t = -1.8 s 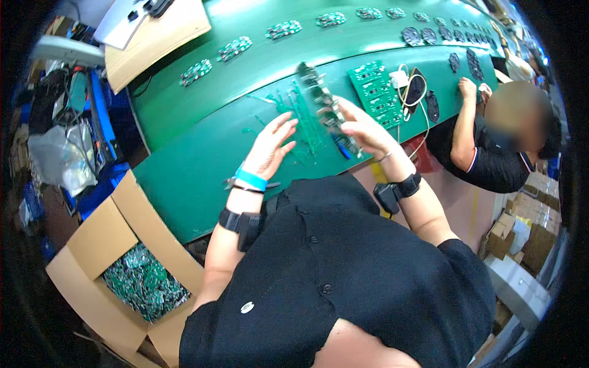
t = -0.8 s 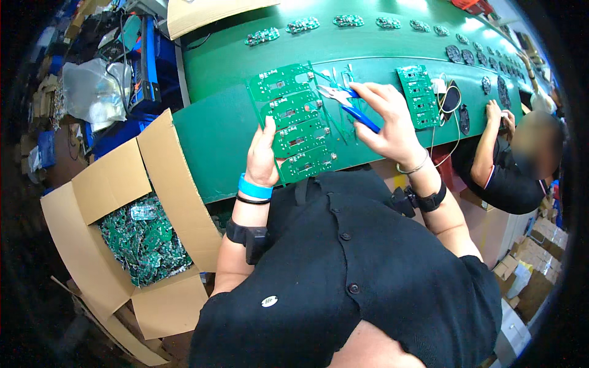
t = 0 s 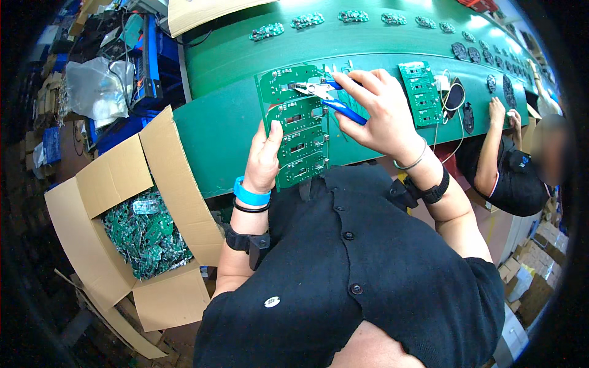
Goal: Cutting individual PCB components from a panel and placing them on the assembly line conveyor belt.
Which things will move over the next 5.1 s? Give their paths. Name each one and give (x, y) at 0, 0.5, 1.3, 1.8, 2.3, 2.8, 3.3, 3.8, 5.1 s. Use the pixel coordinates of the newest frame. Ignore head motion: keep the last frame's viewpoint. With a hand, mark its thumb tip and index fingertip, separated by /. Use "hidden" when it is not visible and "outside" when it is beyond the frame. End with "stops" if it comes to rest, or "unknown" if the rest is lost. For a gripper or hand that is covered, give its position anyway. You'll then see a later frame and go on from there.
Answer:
green PCB panel: (294, 124) (297, 124) (277, 127) (280, 120) (288, 117) (281, 123) (274, 129) (280, 114) (269, 109)
blue-handled flush cutters: (329, 97) (329, 95) (338, 104) (354, 95) (321, 110) (322, 111) (338, 110) (347, 117) (317, 127)
left hand: (275, 118)/(288, 100) (277, 116)/(288, 99) (242, 118)/(271, 98) (240, 114)/(274, 91) (256, 110)/(281, 93) unknown
right hand: (343, 114)/(339, 75) (343, 115)/(339, 76) (349, 120)/(346, 89) (359, 116)/(358, 82) (341, 125)/(330, 87) (343, 126)/(331, 89) (351, 124)/(346, 94) (361, 133)/(355, 95) (342, 141)/(328, 108)

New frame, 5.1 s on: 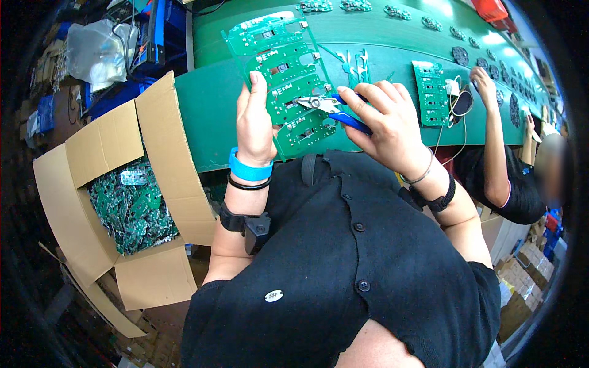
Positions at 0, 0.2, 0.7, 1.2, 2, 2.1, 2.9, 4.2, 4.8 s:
green PCB panel: (281, 83) (281, 96) (284, 86) (275, 73) (273, 74) (273, 74) (267, 73) (300, 113) (240, 127)
blue-handled flush cutters: (331, 108) (362, 86) (365, 83) (336, 122) (334, 122) (334, 122) (333, 120) (396, 108) (396, 108)
gray-handled pliers: (309, 133) (309, 133) (309, 133) (309, 133) (309, 133) (309, 133) (309, 133) hidden (289, 118)
left hand: (249, 72)/(276, 58) (238, 84)/(279, 66) (238, 76)/(281, 59) (237, 60)/(271, 45) (240, 60)/(263, 44) (240, 60)/(263, 44) (228, 61)/(262, 41) (274, 94)/(310, 92) (201, 127)/(233, 111)
right hand: (353, 126)/(344, 90) (367, 106)/(368, 76) (369, 104)/(372, 69) (356, 136)/(346, 98) (354, 137)/(344, 98) (354, 136)/(344, 98) (354, 139)/(343, 102) (333, 108)/(332, 95) (315, 134)/(299, 92)

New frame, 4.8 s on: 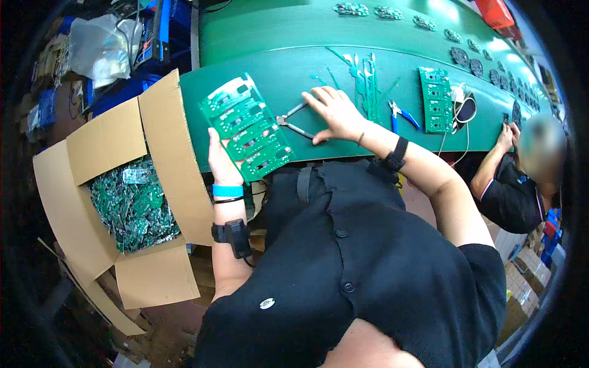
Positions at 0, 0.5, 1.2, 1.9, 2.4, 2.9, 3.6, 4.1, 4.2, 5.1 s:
green PCB panel: (246, 129) (256, 112) (286, 96) (281, 96) (269, 106) (307, 92) (289, 92) (293, 90) (294, 90) (289, 80)
gray-handled pliers: (294, 121) (322, 110) (348, 112) (351, 125) (356, 118) (343, 71) (357, 96) (357, 105) (357, 105) (364, 116)
left hand: (206, 128)/(238, 112) (225, 105)/(239, 91) (254, 83)/(282, 74) (241, 83)/(262, 70) (237, 98)/(257, 88) (282, 81)/(288, 67) (269, 84)/(279, 80) (281, 81)/(290, 75) (281, 81)/(290, 75) (262, 64)/(273, 63)
right hand: (320, 137)/(305, 94) (337, 127)/(325, 112) (365, 128)/(348, 123) (363, 141)/(349, 123) (364, 132)/(361, 119) (334, 106)/(333, 74) (361, 122)/(356, 95) (362, 129)/(354, 103) (360, 128)/(352, 105) (374, 136)/(360, 119)

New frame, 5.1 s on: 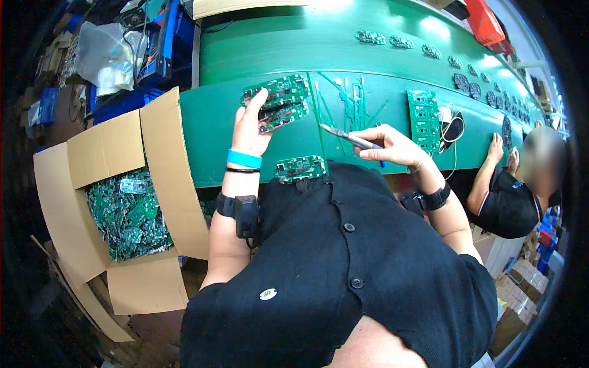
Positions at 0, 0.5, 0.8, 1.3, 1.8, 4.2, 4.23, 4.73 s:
green PCB panel: (281, 103) (283, 104) (283, 104) (254, 164) (282, 148) hidden hidden hidden
gray-handled pliers: (351, 138) (351, 110) (350, 111) (360, 113) (349, 139) (276, 142) stops
small green circuit board: (370, 38) (370, 38) (370, 38) (370, 38) (370, 38) (387, 39) stops
small green circuit board: (401, 42) (401, 42) (401, 42) (401, 42) (401, 42) (401, 42) (401, 42) (425, 24)
thin green PCB edge strip: (318, 124) (321, 125) (322, 126) (334, 125) (315, 93) hidden hidden hidden
left hand: (256, 88)/(267, 87) (267, 89)/(273, 88) (267, 90)/(275, 88) (242, 155)/(266, 153) (273, 136)/(277, 133) (246, 57)/(249, 61) stops
right hand: (360, 157)/(347, 141) (354, 133)/(346, 111) (356, 132)/(346, 115) (370, 131)/(356, 125) (354, 160)/(346, 138) (376, 37)/(382, 31) (378, 40)/(384, 33) (409, 54)/(418, 51)

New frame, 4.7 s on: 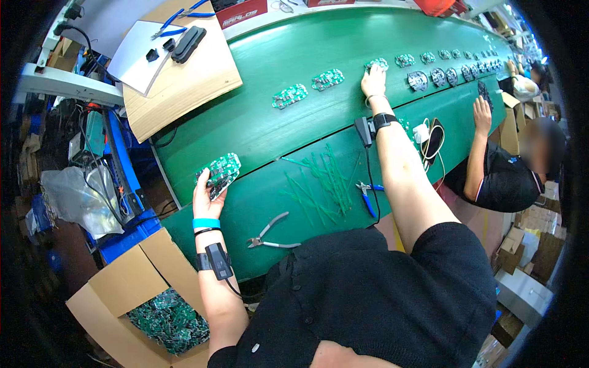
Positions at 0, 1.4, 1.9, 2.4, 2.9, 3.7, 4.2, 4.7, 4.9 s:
green PCB panel: (410, 140) (410, 140) (410, 140) (410, 140) (393, 143) (254, 236) (269, 244) (270, 251) (272, 253)
blue-handled flush cutters: (367, 192) (367, 192) (367, 192) (367, 192) (367, 192) (366, 180) (302, 218) (290, 218) (291, 217)
small green circuit board: (220, 168) (227, 125) (248, 119) stops
small green circuit board: (222, 176) (181, 149) (180, 152) (203, 171) stops
small green circuit board: (223, 184) (202, 161) (207, 208) (212, 211) (206, 214) stops
left hand: (203, 169)/(209, 168) (192, 147)/(184, 148) (206, 205)/(205, 201) (220, 202)/(218, 198) (278, 202)/(281, 198) (218, 227)/(252, 203) (240, 235)/(263, 212) (242, 242)/(260, 215) (245, 243)/(261, 215)
right hand: (362, 71)/(371, 62) (234, 132)/(226, 117) (206, 150)/(198, 141) (311, 134)/(314, 125) (387, 157)/(409, 127) (364, 198)/(373, 170) (320, 221)/(308, 195) (309, 219)/(294, 195) (312, 219)/(296, 195)

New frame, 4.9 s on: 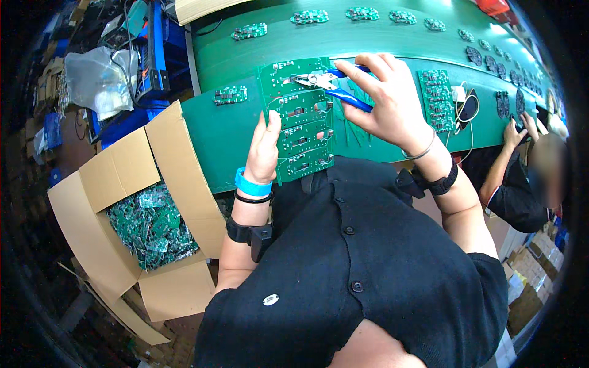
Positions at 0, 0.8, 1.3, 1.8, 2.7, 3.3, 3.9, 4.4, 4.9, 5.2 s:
green PCB panel: (298, 120) (299, 119) (293, 122) (278, 117) (286, 109) (282, 107) (280, 112) (284, 99) stops
blue-handled flush cutters: (331, 85) (332, 82) (333, 80) (336, 97) (323, 99) (321, 99) (339, 94) (335, 117) (330, 116) (329, 114)
left hand: (270, 105)/(295, 89) (269, 104)/(294, 88) (262, 108)/(287, 94) (234, 105)/(278, 81) (251, 98)/(286, 79) (246, 98)/(283, 78) (235, 101)/(281, 78) (243, 85)/(279, 67) stops
right hand: (350, 101)/(342, 65) (350, 100)/(342, 62) (352, 98)/(345, 64) (353, 113)/(348, 83) (347, 119)/(335, 78) (349, 114)/(331, 78) (355, 111)/(350, 81) (356, 131)/(346, 95) (355, 133)/(341, 97) (350, 130)/(337, 93)

